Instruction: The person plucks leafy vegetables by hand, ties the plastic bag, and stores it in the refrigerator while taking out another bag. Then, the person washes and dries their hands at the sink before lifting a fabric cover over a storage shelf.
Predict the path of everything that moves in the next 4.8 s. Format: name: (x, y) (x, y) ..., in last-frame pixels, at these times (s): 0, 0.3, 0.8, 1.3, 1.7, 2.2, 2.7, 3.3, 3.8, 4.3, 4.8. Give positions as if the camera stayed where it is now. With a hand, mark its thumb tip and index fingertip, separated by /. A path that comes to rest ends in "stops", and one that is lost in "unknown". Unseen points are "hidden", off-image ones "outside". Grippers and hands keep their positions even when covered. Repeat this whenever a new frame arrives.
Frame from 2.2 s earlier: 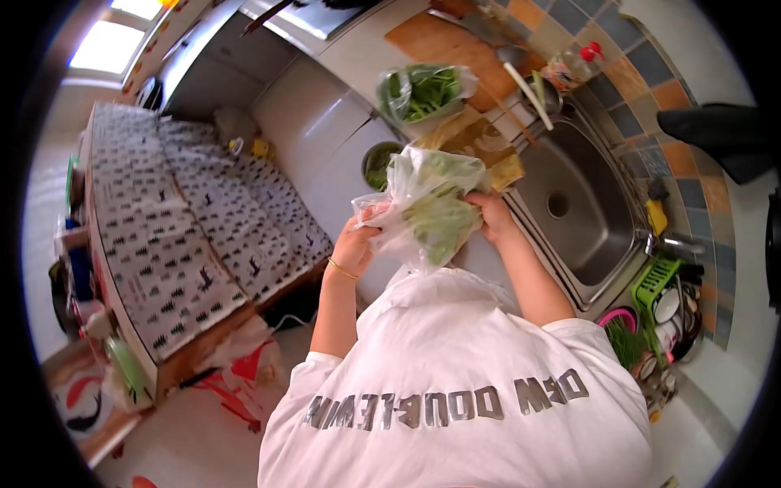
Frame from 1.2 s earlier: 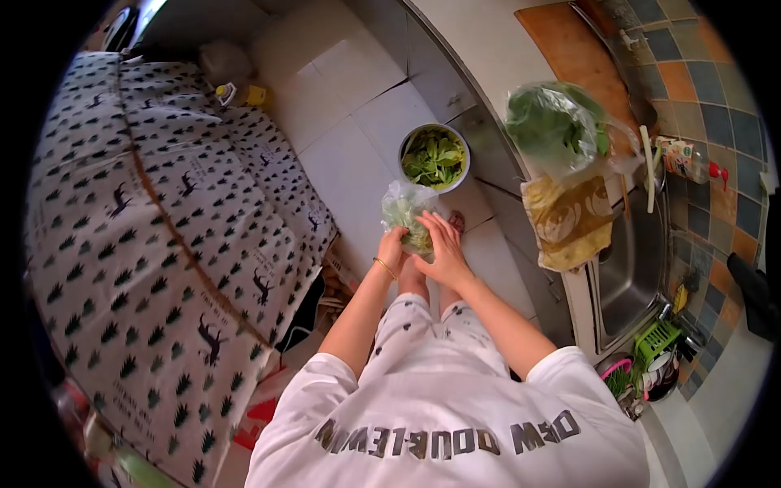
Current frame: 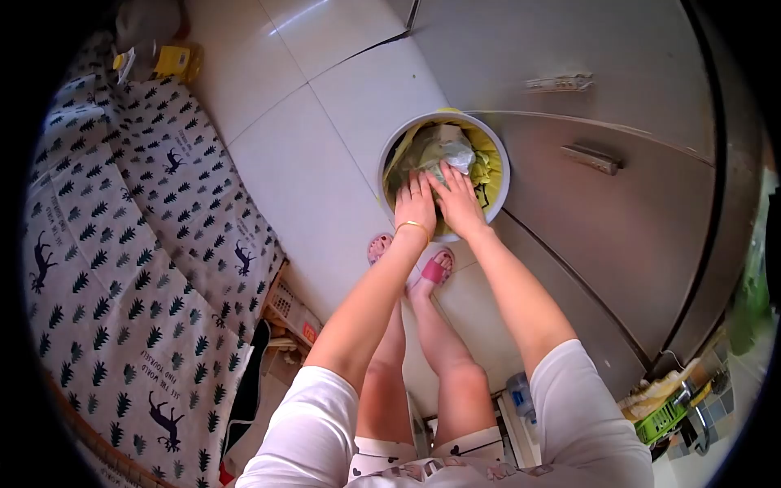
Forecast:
clear plastic bag of leafy greens: (754, 274) (754, 274) (754, 274) (754, 274) (754, 274) hidden hidden outside outside outside outside
left hand: (427, 201)/(420, 172) (427, 188)/(419, 162) (437, 234)/(437, 199) outside unknown
right hand: (442, 199)/(430, 172) (440, 185)/(426, 163) (451, 231)/(448, 203) unknown

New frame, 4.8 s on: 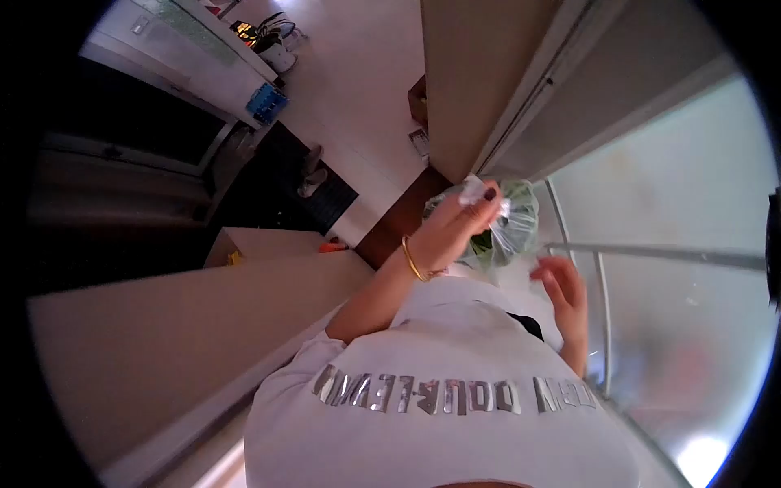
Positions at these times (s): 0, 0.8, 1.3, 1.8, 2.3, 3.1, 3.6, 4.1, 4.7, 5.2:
clear plastic bag of leafy greens: (488, 226) (280, 23) outside outside outside outside outside (632, 2) (688, 66) (732, 135)
white room door with metal handle: hidden hidden outside outside outside outside (664, 3) outside (712, 61) hidden
left hand: (491, 198)/(489, 223) outside outside outside outside outside outside outside (694, 50)/(698, 55) (741, 123)/(743, 129)
right hand: (544, 276)/(541, 263) outside outside outside outside outside outside outside (688, 62)/(693, 73) (745, 128)/(744, 141)

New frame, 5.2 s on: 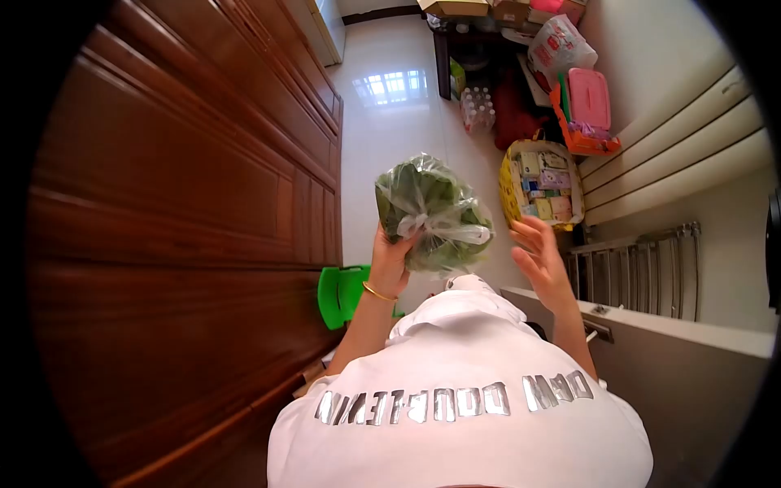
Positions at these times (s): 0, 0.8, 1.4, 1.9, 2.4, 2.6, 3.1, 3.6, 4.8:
clear plastic bag of leafy greens: (431, 216) (293, 18) outside outside outside outside outside outside outside
refrigerator door: (327, 18) (327, 18) (327, 18) (327, 18) outside outside outside outside outside
left hand: (420, 234)/(409, 208) (292, 40)/(296, 37) outside outside outside outside (281, 1)/(279, 4) outside outside
right hand: (516, 252)/(525, 219) (311, 23)/(319, 17) outside outside outside outside outside outside outside

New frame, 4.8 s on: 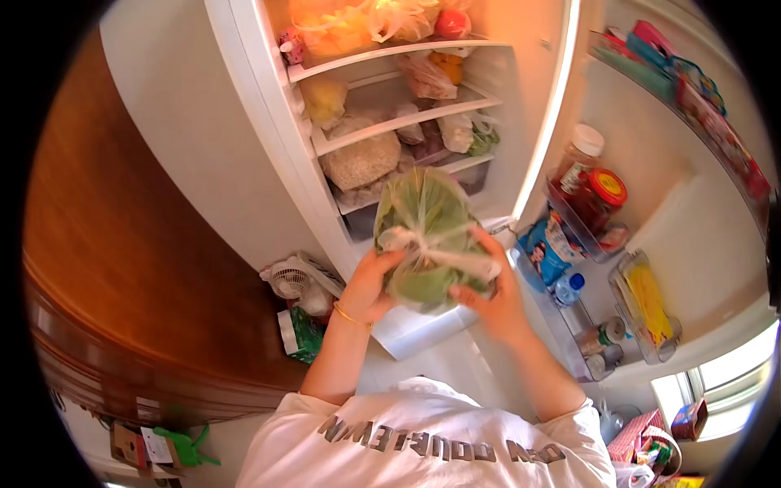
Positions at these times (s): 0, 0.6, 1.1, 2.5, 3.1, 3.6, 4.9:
clear plastic bag of leafy greens: (430, 240) (402, 105) (403, 86) (423, 86) stops
bagged pale yellow vegetable: (323, 99) (323, 99) (323, 99) (345, 100) (350, 101) (364, 102) (370, 102)
plastic bag of orange-red food: (428, 77) (428, 77) (428, 77) (442, 82) (432, 96) (457, 93) (457, 93)
knotted plastic bag of pale food with label: (400, 18) (400, 18) (400, 18) (400, 18) (400, 18) (400, 18) (424, 26)
left hand: (401, 252)/(412, 232) (381, 117)/(358, 107) (377, 99)/(350, 81) (360, 114)/(330, 84) (355, 117)/(341, 92) (373, 122)/(351, 93) (393, 100)/(383, 75)
right hand: (450, 293)/(472, 232) (417, 116)/(427, 105) (403, 82)/(419, 74) (436, 101)/(446, 81) (425, 127)/(435, 95) (467, 77)/(474, 66) outside

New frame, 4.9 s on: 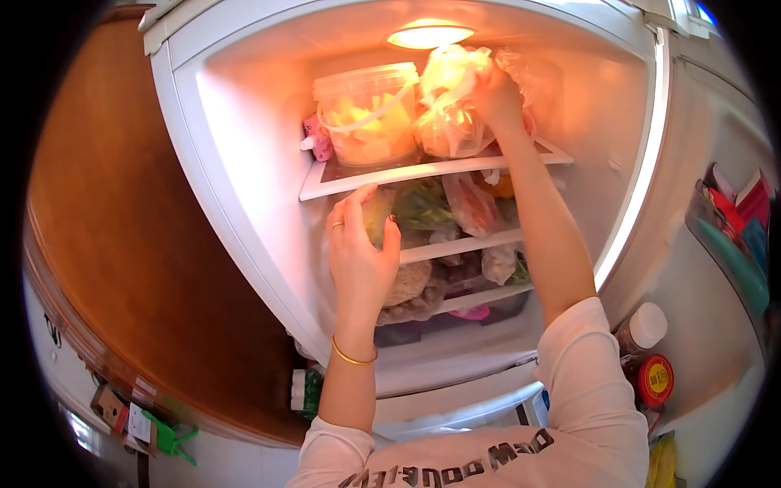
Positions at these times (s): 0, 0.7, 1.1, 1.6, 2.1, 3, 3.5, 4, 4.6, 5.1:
knotted plastic bag of pale food with label: (454, 110) (437, 120) (460, 121) (466, 113) (463, 103) (464, 122) stops
clear bag with a red tomato: (527, 122) (527, 122) (525, 124) (524, 125) (521, 136) (542, 130) stops
left hand: (386, 223)/(373, 189) (449, 228)/(446, 195) (431, 243)/(427, 211) (478, 176)/(504, 142) (484, 147)/(486, 110) (448, 206)/(463, 176) (436, 332)/(450, 323) (462, 313)/(470, 303) (492, 271)/(490, 264) (489, 273)/(487, 264)
right hand: (465, 71)/(471, 75) (445, 122)/(469, 100) (493, 115)/(501, 95) (515, 92)/(533, 91) (524, 93)/(534, 93) (570, 172)/(581, 157) (494, 279)/(520, 263) (509, 274)/(512, 249) (520, 297)/(532, 278) (508, 288)/(510, 288)

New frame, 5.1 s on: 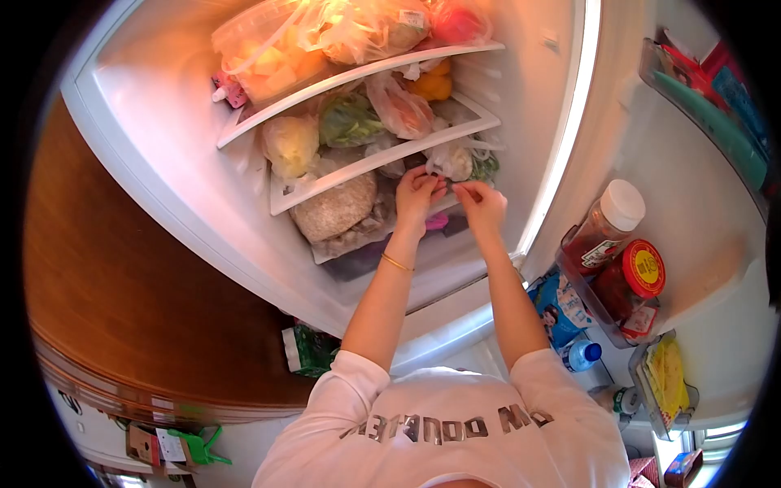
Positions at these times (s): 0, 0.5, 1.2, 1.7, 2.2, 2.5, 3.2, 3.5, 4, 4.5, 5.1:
small plastic bag of red chilies: (392, 168) (393, 174) (392, 185) (412, 296) (435, 325) (446, 299) (457, 342) (527, 371) (550, 421) (713, 419) (693, 409)
left hand: (433, 175)/(430, 167) (419, 197)/(405, 166) (396, 210)/(377, 195) (376, 253)/(402, 243) (372, 279)/(387, 261) (402, 355)/(391, 325) (460, 353)/(465, 331) (499, 382)/(516, 353) (537, 424)/(560, 396) (692, 398)/(719, 351) (681, 376)/(694, 358)
right hand: (455, 187)/(459, 187) (500, 369)/(507, 367) (463, 326)/(471, 299) (427, 310)/(431, 273) (456, 375)/(439, 339) (471, 346)/(466, 322) (451, 379)/(469, 345) (519, 401)/(563, 368) (534, 433)/(565, 390) unknown

